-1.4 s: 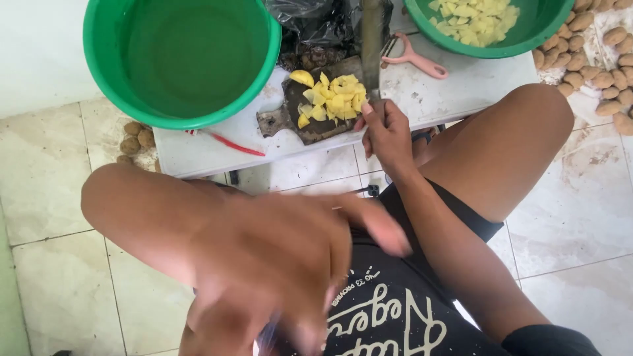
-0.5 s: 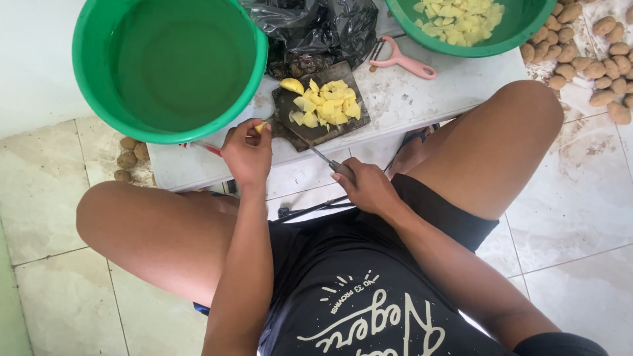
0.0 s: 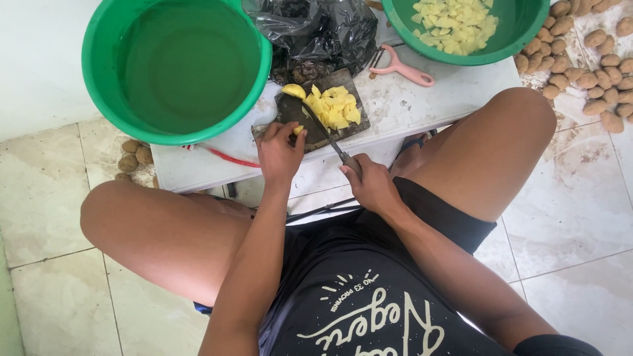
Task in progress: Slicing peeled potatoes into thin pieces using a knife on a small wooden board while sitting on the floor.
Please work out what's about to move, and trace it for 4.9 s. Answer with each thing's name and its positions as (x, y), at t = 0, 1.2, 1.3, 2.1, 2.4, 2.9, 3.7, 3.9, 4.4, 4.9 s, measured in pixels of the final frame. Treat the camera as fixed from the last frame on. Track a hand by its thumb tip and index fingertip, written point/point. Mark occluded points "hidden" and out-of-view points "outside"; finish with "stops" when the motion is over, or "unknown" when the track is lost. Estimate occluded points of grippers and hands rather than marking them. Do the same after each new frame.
kitchen knife with gray handle: (333, 143) (329, 151) (328, 151) (328, 155) (325, 155) (326, 154) (330, 164) (337, 171) (328, 160) (325, 159)
right hand: (343, 168)/(352, 164) (340, 177)/(349, 171) (339, 177)/(348, 171) (336, 181)/(347, 172) (335, 180)/(346, 171) (333, 182)/(343, 172) (337, 192)/(350, 178) (347, 199)/(359, 187) (337, 187)/(349, 176) (332, 185)/(344, 174)

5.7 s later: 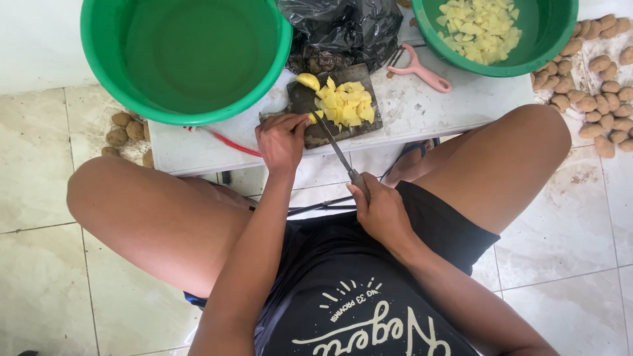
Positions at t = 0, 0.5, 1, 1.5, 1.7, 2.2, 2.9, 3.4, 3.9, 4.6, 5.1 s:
kitchen knife with gray handle: (340, 155) (347, 165) (343, 155) (338, 157) (336, 155) (350, 166) (335, 157) (353, 166) (341, 158) (348, 166) (340, 161)
right hand: (351, 186)/(362, 177) (354, 195)/(367, 185) (354, 186)/(364, 180) (345, 185)/(358, 177) (344, 187)/(356, 177) (361, 198)/(371, 190) (343, 186)/(356, 177) (368, 196)/(380, 188) (351, 188)/(364, 179) (360, 198)/(372, 188) (350, 191)/(362, 182)

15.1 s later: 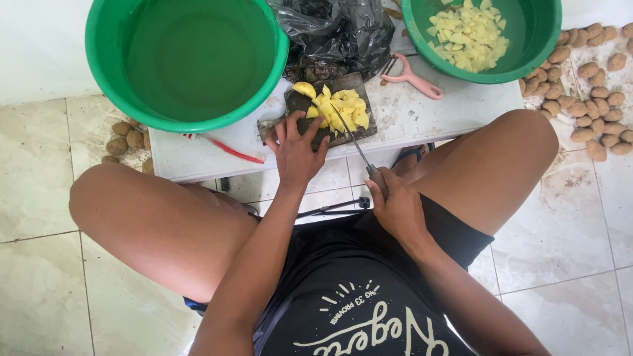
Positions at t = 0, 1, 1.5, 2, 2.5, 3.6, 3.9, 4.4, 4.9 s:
kitchen knife with gray handle: (360, 151) (359, 156) (358, 158) (360, 157) (359, 156) (361, 154) (364, 154) (366, 153) (340, 169)
left hand: (327, 137)/(322, 121) (322, 127)/(322, 121) (310, 118)/(314, 109) (320, 117)/(318, 112) (321, 116)/(322, 109) (318, 110)/(320, 104) (325, 106)/(326, 99) (336, 108)/(339, 99) (291, 109)/(303, 83)
right hand: (367, 181)/(378, 169) (371, 190)/(377, 178) (370, 191)/(374, 179) (370, 189)/(375, 178) (370, 188)/(373, 178) (371, 186)/(373, 176) (374, 185)/(375, 175) (375, 185)/(377, 174) (352, 197)/(358, 183)

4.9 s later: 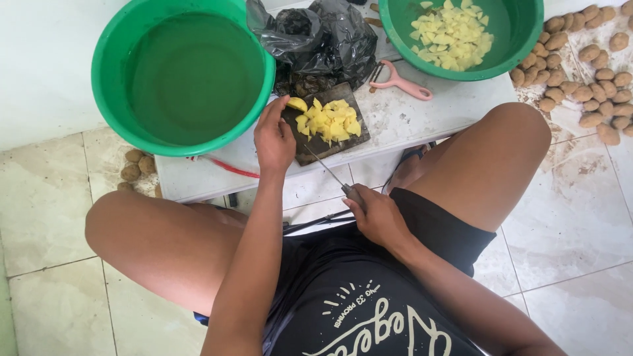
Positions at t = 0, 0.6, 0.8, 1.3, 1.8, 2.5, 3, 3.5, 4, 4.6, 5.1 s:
kitchen knife with gray handle: (332, 174) (337, 159) (337, 161) (331, 159) (331, 151) (335, 154) (345, 148) (363, 143) (381, 135) (379, 141) (380, 126)
peeled potato wedge: (297, 103) (296, 105) (296, 105) (296, 105) (296, 105) (304, 108) (293, 127) (288, 133) hidden hidden (293, 130)
left hand: (279, 122)/(287, 96) (301, 138)/(308, 123) (295, 136)/(300, 117) (285, 129)/(289, 113) (285, 130)/(290, 115) (300, 111)/(306, 103) (299, 133)/(304, 129) (356, 134)/(354, 122) (338, 116)/(333, 97) (342, 119)/(338, 108) (293, 136)/(287, 119)
right hand: (346, 200)/(352, 186) (347, 191)/(357, 179) (346, 191)/(354, 178) (341, 188)/(348, 173) (342, 180)/(349, 167) (344, 184)/(351, 172) (356, 180)/(364, 162) (381, 172)/(382, 150) (403, 175)/(405, 149) (402, 175)/(399, 150) (387, 168)/(394, 150)

